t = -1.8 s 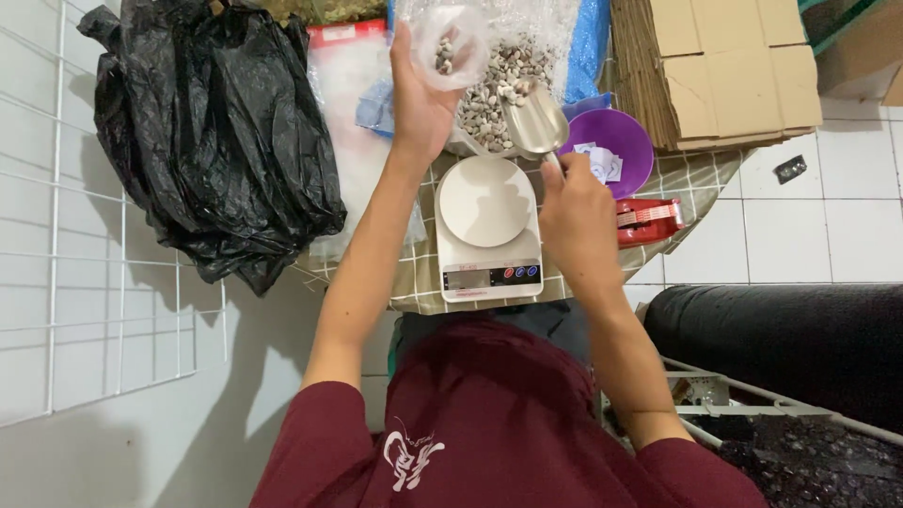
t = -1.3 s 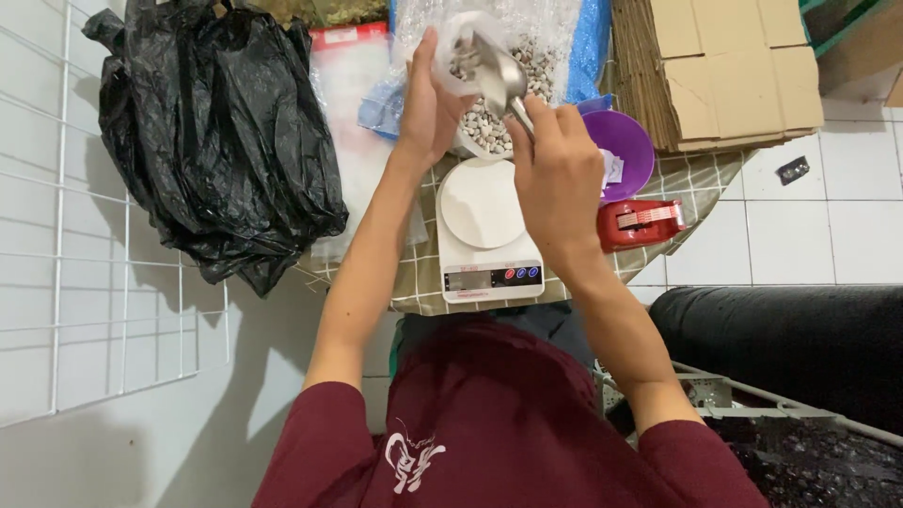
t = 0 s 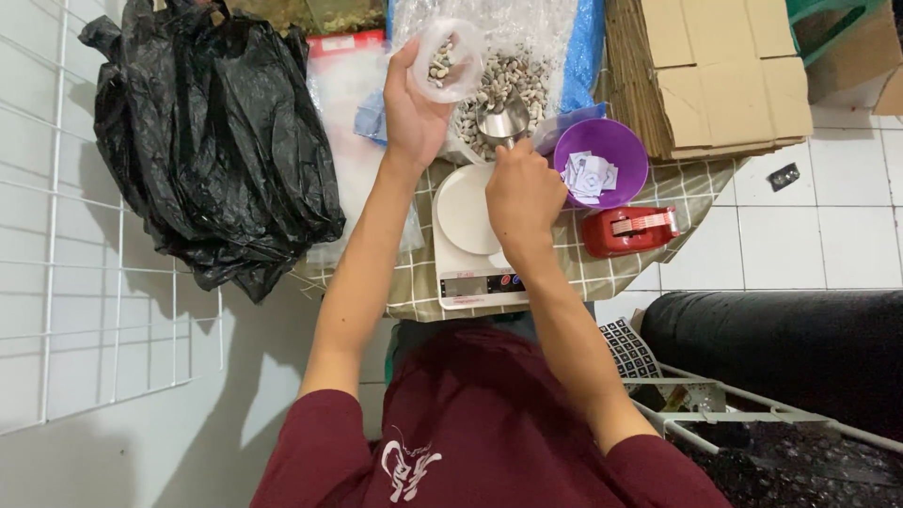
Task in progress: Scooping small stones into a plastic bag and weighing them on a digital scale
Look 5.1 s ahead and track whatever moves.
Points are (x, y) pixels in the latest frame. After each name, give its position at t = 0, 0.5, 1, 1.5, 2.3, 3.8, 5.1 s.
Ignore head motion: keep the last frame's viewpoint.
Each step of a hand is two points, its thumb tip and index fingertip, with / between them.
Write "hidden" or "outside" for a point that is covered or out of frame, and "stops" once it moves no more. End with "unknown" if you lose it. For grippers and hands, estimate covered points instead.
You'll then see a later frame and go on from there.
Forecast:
metal scoop: (502, 121) (503, 121) (533, 128) (483, 75) (472, 66) (510, 55) (511, 46)
small clear plastic bag of stones: (446, 61) (444, 57) (452, 60) (447, 53) (443, 65) (434, 51) (422, 51)
left hand: (414, 46)/(439, 31) (413, 45)/(431, 30) (408, 43)/(436, 28) (415, 39)/(446, 29) (414, 41)/(458, 35) (398, 36)/(441, 12) (387, 41)/(418, 13)
right hand: (502, 151)/(519, 160) (508, 157)/(521, 168) (543, 167)/(552, 181) (503, 114)/(528, 128) (490, 107)/(503, 79) (533, 129)/(531, 74) (539, 94)/(531, 65)

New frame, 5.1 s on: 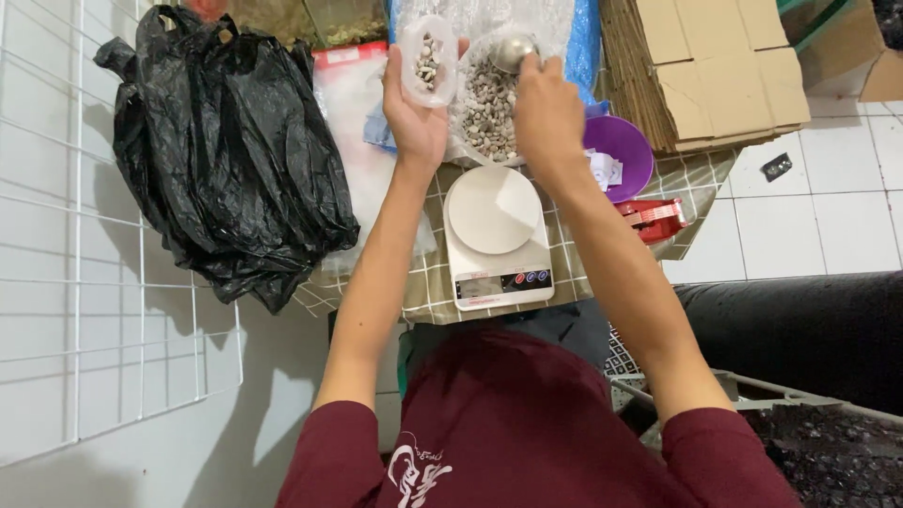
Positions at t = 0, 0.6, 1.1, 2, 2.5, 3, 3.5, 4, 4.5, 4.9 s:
metal scoop: (512, 52) (518, 68) (523, 83) (515, 68) (550, 101) (542, 92) (552, 91) (555, 69) (497, 50) (585, 87)
small clear plastic bag of stones: (429, 61) (430, 60) (429, 60) (428, 61) (428, 61) (436, 60) (442, 61) (447, 55) (450, 58) (448, 49)
left hand: (395, 53)/(423, 25) (395, 51)/(425, 26) (396, 52)/(428, 25) (394, 52)/(423, 23) (394, 51)/(424, 25) (402, 46)/(436, 24) (409, 48)/(443, 25) (408, 47)/(439, 19) (412, 46)/(445, 28) (406, 47)/(438, 17)
right hand: (542, 96)/(532, 69) (543, 59)/(532, 58) (550, 118)/(548, 147) (578, 94)/(566, 113) (611, 106)/(641, 130) (608, 88)/(607, 118) (636, 95)/(639, 103) (632, 65)/(640, 99) (578, 80)/(550, 65) (639, 95)/(623, 122)

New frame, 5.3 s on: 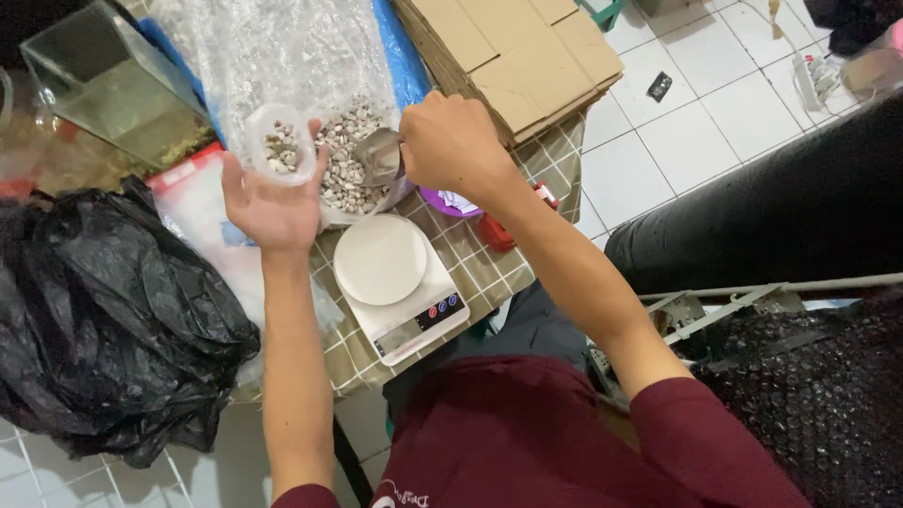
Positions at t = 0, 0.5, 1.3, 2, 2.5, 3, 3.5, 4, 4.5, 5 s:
metal scoop: (378, 155) (372, 162) (396, 136) (317, 135) (347, 133) (394, 193) (378, 198) (372, 203) (379, 190) (302, 161)
small clear plastic bag of stones: (281, 145) (281, 147) (278, 151) (274, 156) (285, 146) (283, 143) (277, 149) (273, 150) (273, 150) (270, 160)
left hand: (227, 157)/(265, 117) (231, 160)/(262, 124) (227, 162)/(240, 121) (230, 162)/(259, 122) (233, 161)/(263, 115) (231, 159)/(260, 117) (232, 163)/(263, 119) (230, 165)/(260, 121) (231, 165)/(261, 124) (233, 165)/(260, 140)
right hand: (428, 142)/(436, 153) (424, 147)/(432, 161) (455, 115)/(445, 127) (381, 121)/(371, 124) (391, 139)/(401, 140) (426, 196)/(442, 211) (410, 200)/(436, 220) (409, 231)/(411, 215) (424, 220)/(417, 203) (356, 189)/(344, 163)

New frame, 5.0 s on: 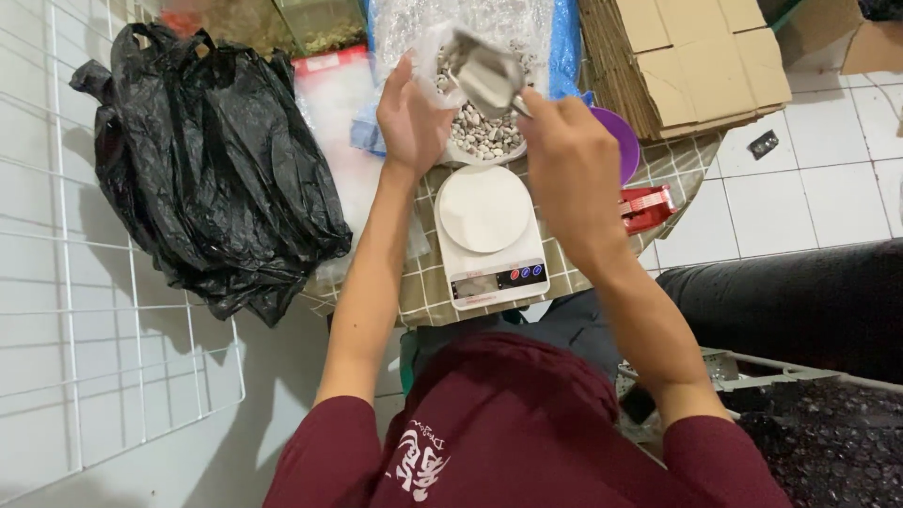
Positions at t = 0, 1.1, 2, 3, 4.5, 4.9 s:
metal scoop: (485, 75) (499, 140) (524, 126) (560, 87) (525, 54) (498, 44)
small clear plastic bag of stones: (440, 68) (439, 61) (440, 62) (438, 63) (402, 53) (405, 54)
left hand: (408, 60)/(438, 45) (398, 59)/(436, 26) (399, 61)/(434, 28) (398, 63)/(432, 30) (354, 64)/(396, 20) (359, 62)/(398, 20)
right hand: (523, 121)/(524, 90) (528, 169)/(527, 156) (561, 170)/(557, 155) (593, 115)/(589, 93) (600, 67)/(565, 61) (555, 59)/(531, 59)

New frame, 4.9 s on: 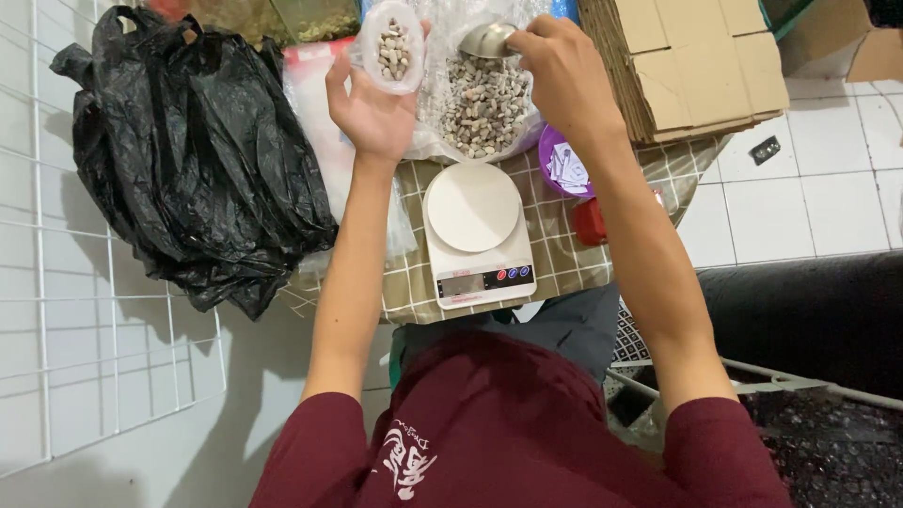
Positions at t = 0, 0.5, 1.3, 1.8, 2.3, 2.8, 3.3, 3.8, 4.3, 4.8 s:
metal scoop: (488, 41) (499, 64) (548, 66) (548, 67) (555, 59) (498, 33) (509, 18) (511, 44) (487, 59) hidden
small clear plastic bag of stones: (391, 48) (388, 48) (387, 49) (390, 47) (404, 48) (431, 57) (406, 30) (391, 34) (404, 31) (455, 34)
left hand: (342, 56)/(385, 13) (340, 56)/(385, 14) (340, 58)/(385, 16) (342, 56)/(386, 15) (380, 71)/(390, 20) (453, 95)/(404, 26) (418, 58)/(403, 50) (403, 57)/(396, 35) (401, 64)/(415, 77) (425, 79)/(443, 61)
right hand: (546, 59)/(521, 58) (559, 60)/(529, 56) (619, 54)/(595, 55) (619, 45)/(593, 52) (638, 45)/(612, 55) (585, 4)/(565, 26) (588, 15)/(575, 7) (554, 45)/(553, 44) (488, 84)/(488, 38) (491, 57)/(478, 35)

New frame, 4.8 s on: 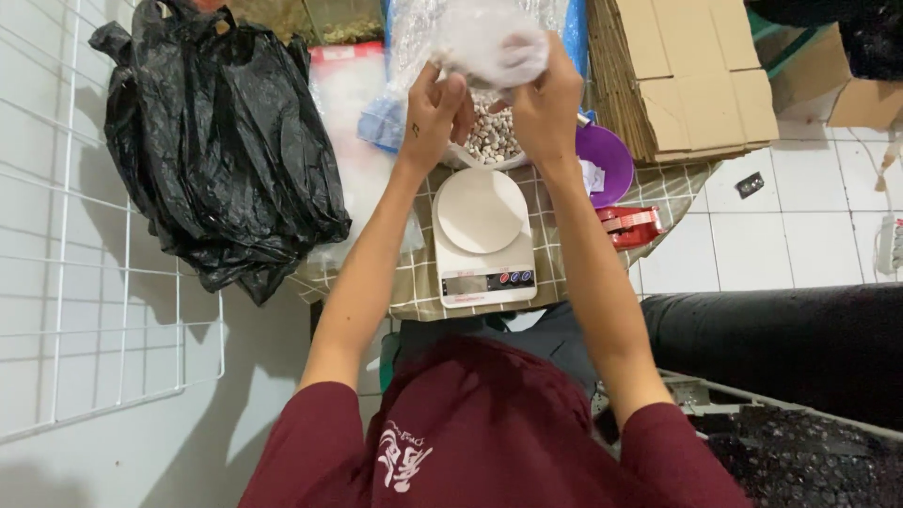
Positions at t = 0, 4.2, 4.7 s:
small clear plastic bag of stones: (488, 45) hidden (474, 126)
right hand: (519, 69)/(510, 47) (479, 157)/(473, 158) (487, 153)/(502, 117)

